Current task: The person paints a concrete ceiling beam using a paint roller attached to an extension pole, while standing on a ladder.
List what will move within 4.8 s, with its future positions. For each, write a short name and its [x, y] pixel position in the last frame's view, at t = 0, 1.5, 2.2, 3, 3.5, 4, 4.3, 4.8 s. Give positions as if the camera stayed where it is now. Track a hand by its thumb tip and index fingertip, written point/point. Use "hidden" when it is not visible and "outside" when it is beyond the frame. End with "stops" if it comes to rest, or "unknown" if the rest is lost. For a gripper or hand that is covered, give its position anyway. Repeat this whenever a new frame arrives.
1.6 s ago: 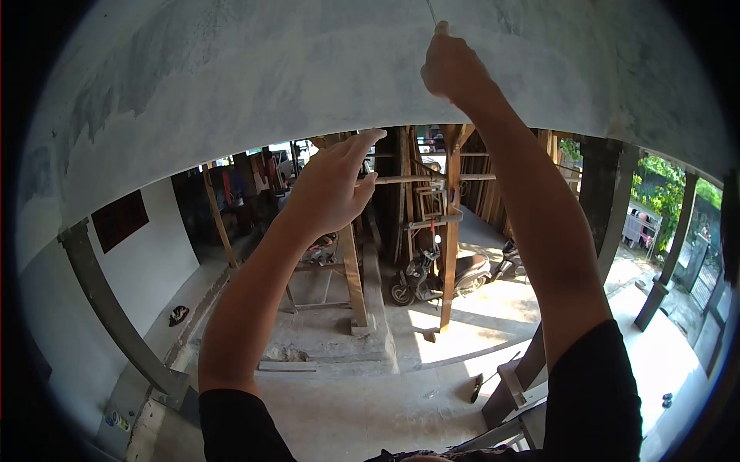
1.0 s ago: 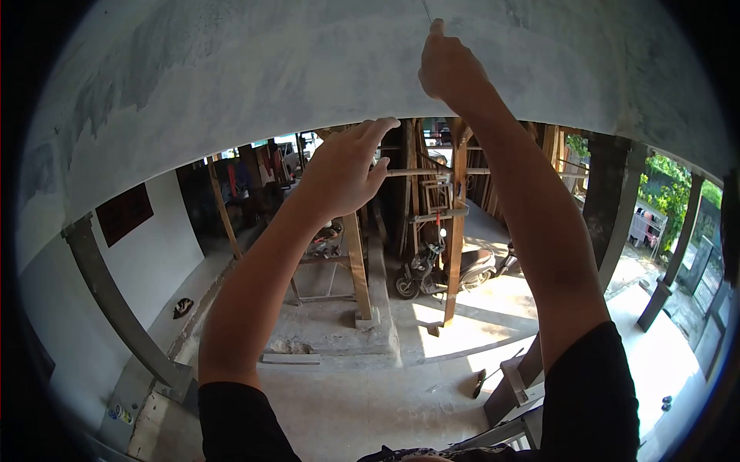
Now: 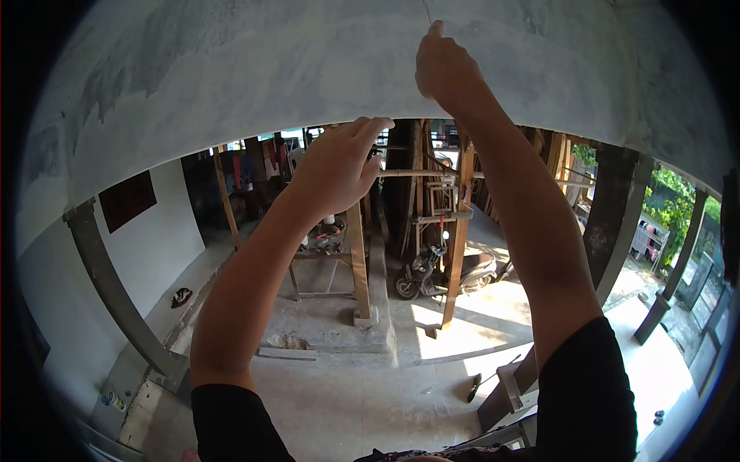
long-stem paint roller with orange handle: [427, 10] [435, 114] [435, 100] [451, 118] [451, 137] [461, 150] [478, 158] [497, 136]
left hand: [373, 159]/[384, 124] [394, 173]/[417, 133] [444, 197]/[460, 144] [445, 234]/[478, 170] [436, 240]/[471, 188] [448, 227]/[481, 181] [465, 233]/[500, 194] [480, 230]/[507, 185]
right hand: [432, 73]/[449, 35] [450, 233]/[467, 182] [446, 209]/[462, 166] [458, 242]/[475, 195] [445, 248]/[464, 211] [454, 234]/[469, 204] [473, 239]/[486, 214] [489, 218]/[502, 193]

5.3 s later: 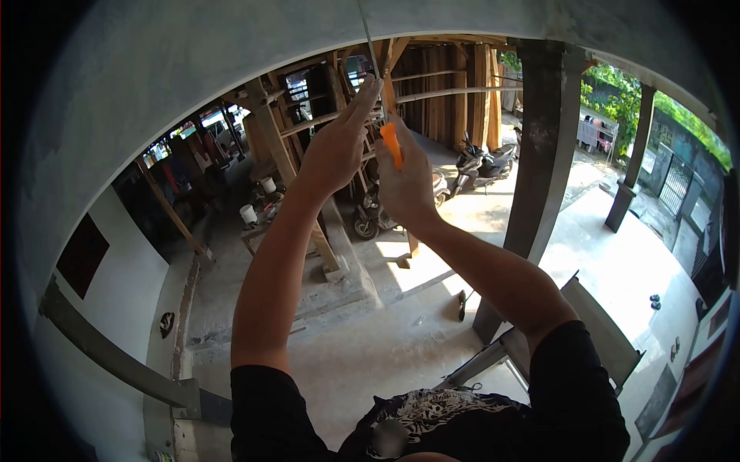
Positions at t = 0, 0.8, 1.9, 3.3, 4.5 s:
long-stem paint roller with orange handle: [370, 46] outside outside outside [448, 33]
left hand: [362, 137]/[378, 80] [354, 119]/[375, 72] [309, 67]/[326, 47] [307, 98]/[326, 75] [426, 123]/[460, 84]
right hand: [381, 134]/[394, 109] [389, 22]/outside [350, 18]/outside [408, 93]/[409, 41] [466, 135]/[473, 88]

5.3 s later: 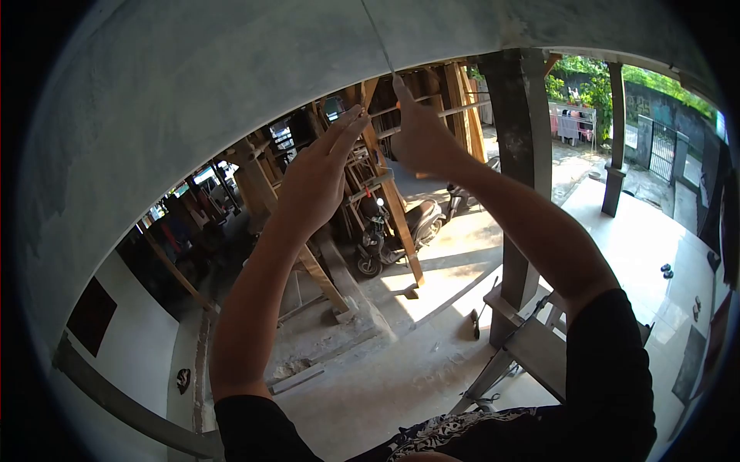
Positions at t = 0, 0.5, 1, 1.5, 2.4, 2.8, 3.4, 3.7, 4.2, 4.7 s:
long-stem paint roller with orange handle: [379, 38] [367, 14] [365, 11] outside outside outside [373, 69] outside [340, 47] outside
left hand: [341, 159]/[366, 117] [313, 150]/[348, 106] [321, 130]/[364, 88] [288, 125]/[332, 83] [267, 113]/[309, 72] [267, 119]/[305, 76] [311, 138]/[358, 99] [302, 125]/[351, 78] [257, 145]/[296, 99] [269, 133]/[306, 87]
right hand: [401, 131]/[405, 77] [382, 103]/[389, 52] [391, 97]/[389, 43] [387, 65]/[386, 18] [377, 55]/[376, 10] [372, 3]/outside [407, 171]/[407, 112] [384, 54]/[382, 8] [371, 151]/[370, 93] [338, 24]/outside

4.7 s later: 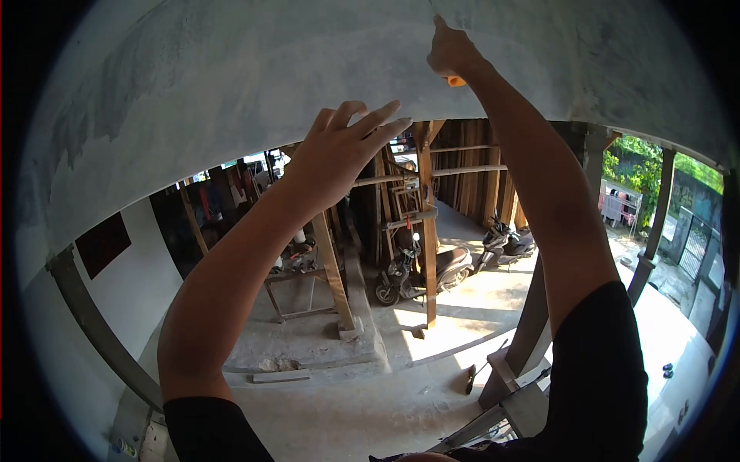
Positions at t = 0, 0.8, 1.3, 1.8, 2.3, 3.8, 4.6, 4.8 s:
long-stem paint roller with orange handle: [432, 6] [419, 18] [418, 107] [518, 201] [599, 293] [600, 360] [580, 376] [583, 374]
left hand: [355, 148]/[402, 118] [345, 142]/[383, 113] [345, 187]/[382, 158] [499, 316]/[504, 268] [550, 402]/[576, 366] [507, 384]/[525, 366] [504, 386]/[519, 366] [507, 384]/[512, 371]
right hand: [437, 63]/[445, 24] [427, 74]/[429, 32] [442, 213]/[441, 158] [520, 288]/[528, 275] [588, 377]/[599, 373] [578, 418]/[589, 415] [568, 428]/[587, 414] [569, 428]/[589, 411]

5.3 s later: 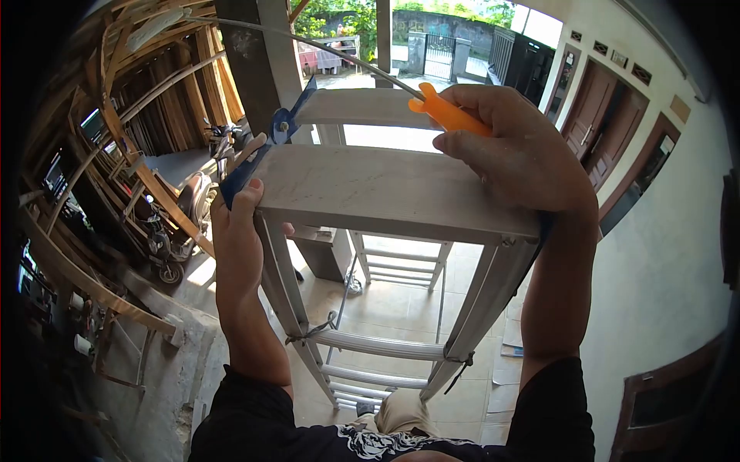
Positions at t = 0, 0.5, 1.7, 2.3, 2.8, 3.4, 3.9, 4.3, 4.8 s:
long-stem paint roller with orange handle: [364, 65] [420, 20] [542, 271] [543, 291] [530, 328] [505, 402] [472, 434] outside outside
left hand: [254, 175]/[269, 173] [256, 182]/[273, 153] [256, 179]/[276, 176] [307, 289]/[283, 268] [299, 297]/[286, 275] [285, 249]/[269, 226] [395, 419]/[364, 418] outside outside
right hand: [448, 136]/[454, 99] [483, 110]/[489, 87] [491, 327]/[489, 327] [489, 333]/[488, 334] [488, 340]/[489, 338] [470, 421]/[473, 415] [440, 442]/[440, 444] outside outside

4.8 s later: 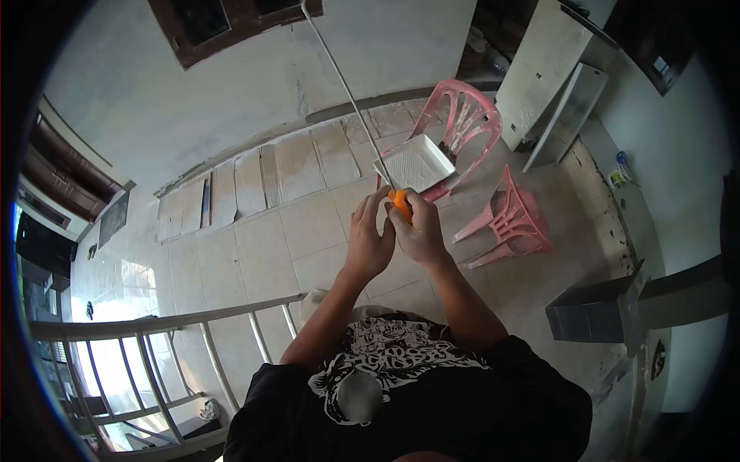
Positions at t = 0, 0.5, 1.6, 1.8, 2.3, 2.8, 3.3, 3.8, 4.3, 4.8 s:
long-stem paint roller with orange handle: [361, 119] [410, 131] [415, 166] [409, 169] [402, 170] [414, 163] [401, 169] [397, 158] [406, 151] [401, 161]
left hand: [388, 219]/[385, 189] [397, 174]/[405, 158] [369, 178]/[378, 171] [367, 177]/[376, 171] [373, 181]/[382, 176] [365, 172]/[374, 168] [369, 177]/[376, 175] [376, 177]/[382, 176] [361, 171]/[367, 169] [364, 172]/[370, 169]
right hand: [387, 205]/[392, 203] [403, 166]/[404, 172] [399, 180]/[399, 185] [392, 181]/[396, 189] [385, 184]/[386, 193] [393, 176]/[397, 181] [379, 185]/[384, 191] [377, 172]/[381, 179] [385, 162]/[387, 166] [381, 180]/[386, 184]

